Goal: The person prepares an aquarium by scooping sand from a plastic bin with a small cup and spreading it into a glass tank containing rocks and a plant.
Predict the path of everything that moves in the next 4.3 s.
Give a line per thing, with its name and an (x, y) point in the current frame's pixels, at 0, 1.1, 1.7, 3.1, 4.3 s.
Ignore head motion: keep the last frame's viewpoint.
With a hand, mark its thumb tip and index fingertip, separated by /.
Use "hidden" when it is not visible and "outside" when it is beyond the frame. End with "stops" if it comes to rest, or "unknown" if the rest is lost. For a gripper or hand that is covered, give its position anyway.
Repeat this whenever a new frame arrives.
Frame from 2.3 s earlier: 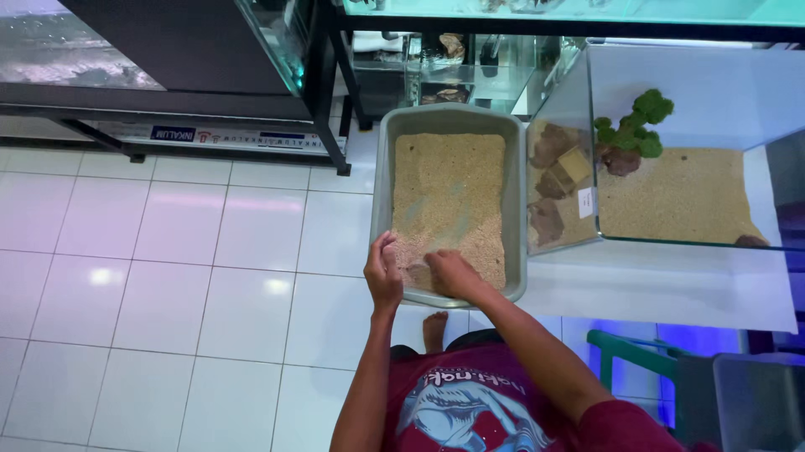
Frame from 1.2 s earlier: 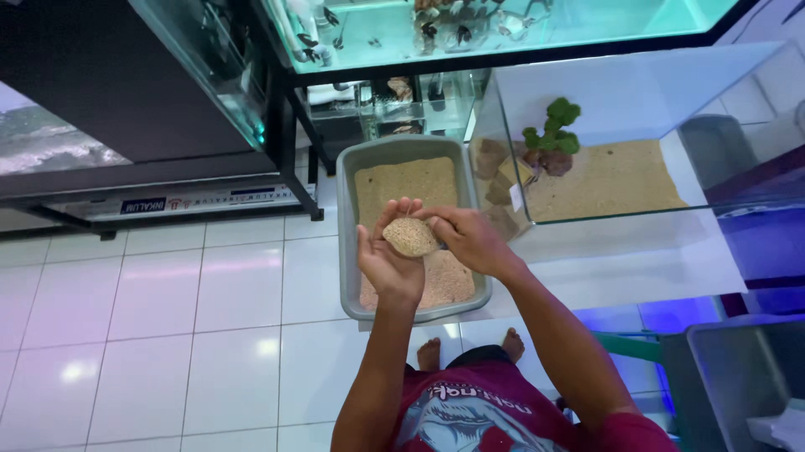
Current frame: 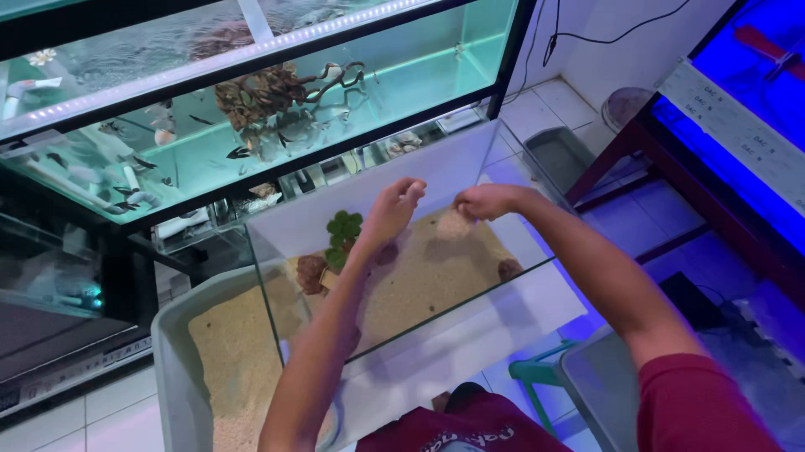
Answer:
clear plastic scoop with blue handle: (454, 223) (440, 212) (432, 211) (473, 203) (426, 222)
left hand: (422, 185)/(427, 188) (398, 213)/(394, 215) (387, 216)/(408, 204) (394, 236)/(411, 224) (389, 234)/(408, 221)
right hand: (461, 203)/(454, 209) (451, 205)/(454, 208) (447, 210)/(449, 208) (465, 199)/(477, 206) (435, 223)/(429, 204)

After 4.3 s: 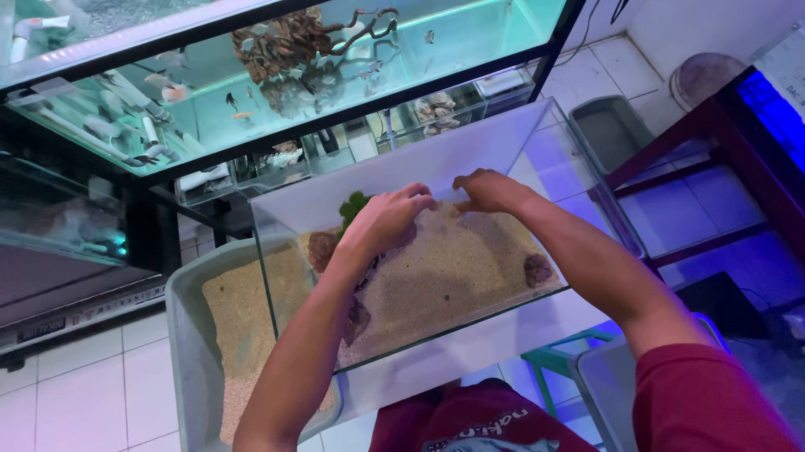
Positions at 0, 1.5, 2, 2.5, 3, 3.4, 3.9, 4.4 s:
clear plastic scoop with blue handle: (449, 207) (395, 278) (205, 366) (266, 352) (294, 394) (264, 419) (253, 411) (188, 382)
left hand: (405, 225)/(428, 211) (393, 237)/(415, 256) (171, 328)/(238, 317) (169, 423)/(188, 398) (135, 450)/(182, 405) (132, 451)/(178, 405) (126, 444)/(175, 403) (126, 365)/(164, 338)
right hand: (459, 210)/(456, 187) (399, 273)/(407, 255) (222, 386)/(215, 347) (273, 367)/(274, 343) (299, 411)/(302, 384) (257, 425)/(264, 418) (263, 396)/(259, 395) (202, 359)/(195, 362)

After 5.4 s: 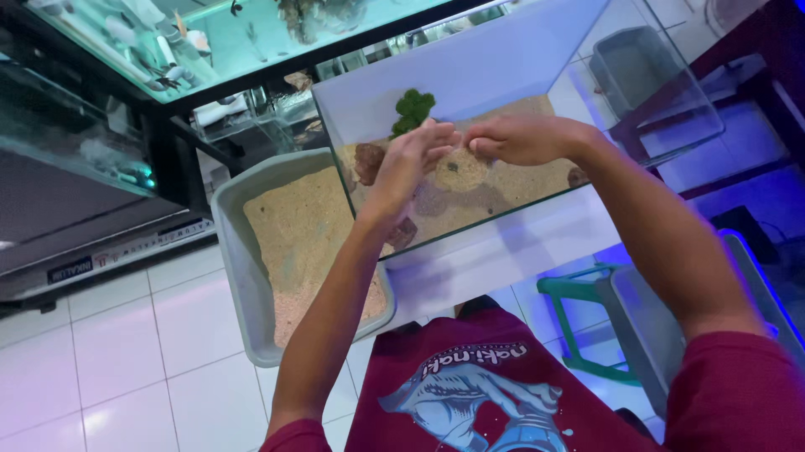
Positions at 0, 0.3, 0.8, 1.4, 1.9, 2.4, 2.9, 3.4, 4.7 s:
clear plastic scoop with blue handle: (460, 169) (457, 199) (425, 211) (456, 206) (478, 197) (472, 190) (463, 194) (457, 192) (446, 212)
left hand: (432, 116)/(455, 124) (437, 148)/(453, 152) (410, 157)/(415, 145) (423, 164)/(430, 151) (432, 167)/(441, 160) (434, 168)/(445, 161) (434, 169)/(443, 164) (437, 173)/(445, 168) (465, 137)/(447, 153)
right hand: (474, 147)/(463, 154) (458, 180)/(464, 184) (430, 215)/(430, 213) (468, 195)/(459, 189) (501, 190)/(475, 186) (508, 192)/(486, 191) (491, 203)/(466, 197) (476, 205)/(457, 192) (456, 217)/(460, 201)

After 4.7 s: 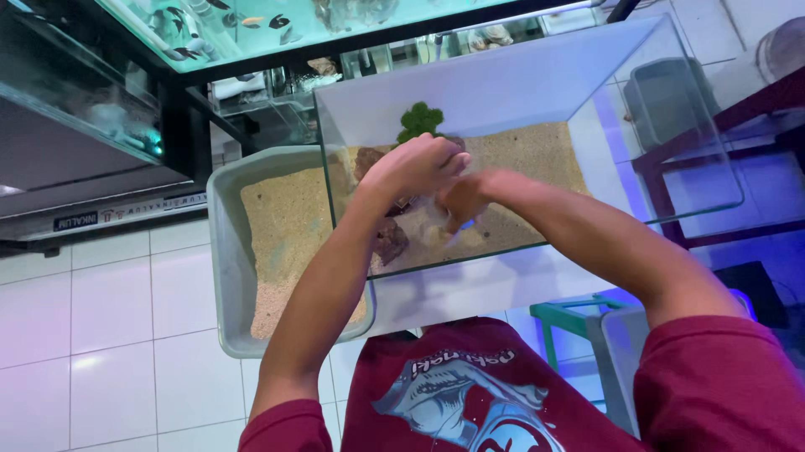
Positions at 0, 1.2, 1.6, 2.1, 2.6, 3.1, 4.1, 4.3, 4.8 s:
clear plastic scoop with blue handle: (440, 231) (452, 207) (449, 208) (297, 233) (273, 269) (343, 226) (268, 262) (266, 265) (244, 266)
left hand: (467, 163)/(447, 175) (465, 150)/(451, 166) (482, 149)/(488, 160) (252, 193)/(337, 192) (196, 253)/(242, 249) (247, 302)/(261, 293) (228, 305)/(241, 285) (212, 307)/(223, 284) (172, 248)/(213, 227)
right hand: (450, 240)/(457, 221) (458, 204)/(460, 194) (452, 198)/(471, 197) (302, 247)/(310, 211) (289, 283)/(285, 256) (338, 214)/(360, 211) (280, 254)/(286, 259) (279, 260)/(285, 265) (259, 255)/(265, 261)

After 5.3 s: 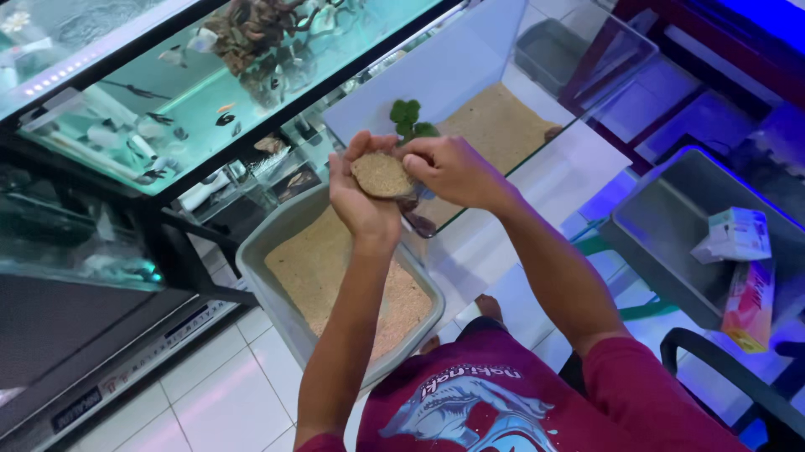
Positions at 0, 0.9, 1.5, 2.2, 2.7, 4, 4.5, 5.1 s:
clear plastic scoop with blue handle: (382, 176) (525, 57) (528, 68) (510, 71) (525, 85) (539, 90) (546, 105) (539, 106)
left hand: (330, 155)/(362, 135) (467, 49)/(479, 59) (498, 55)/(499, 73) (500, 49)/(502, 67) (515, 60)/(517, 72) (509, 49)/(511, 61) stops
right hand: (407, 155)/(395, 161) (542, 77)/(552, 66) (541, 83)/(547, 71) (522, 86)/(522, 71) (530, 99)/(528, 83) (544, 106)/(544, 98) (558, 121)/(562, 115) (554, 116)/(566, 109)

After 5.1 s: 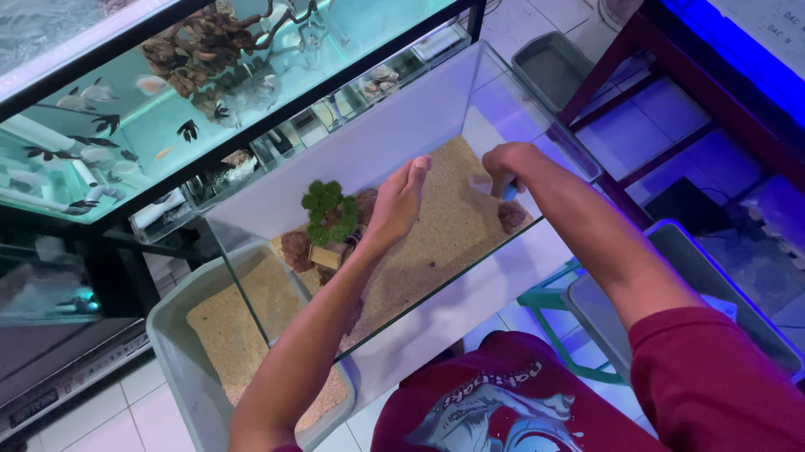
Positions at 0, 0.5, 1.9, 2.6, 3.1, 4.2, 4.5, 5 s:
clear plastic scoop with blue handle: (484, 185) (464, 176) (381, 260) (206, 417) (275, 337) (232, 435) (164, 441) (221, 314)
left hand: (420, 161)/(432, 159) (422, 163)/(431, 162) (354, 203)/(381, 221) (137, 409)/(182, 385) outside outside/(171, 438) (88, 451)/(128, 403) (215, 258)/(239, 238)
right hand: (499, 199)/(513, 192) (481, 184)/(489, 180) (386, 264)/(391, 240) (233, 423)/(213, 401) (286, 350)/(275, 326) (245, 420)/(235, 417) (185, 418)/(165, 413) (248, 304)/(228, 286)

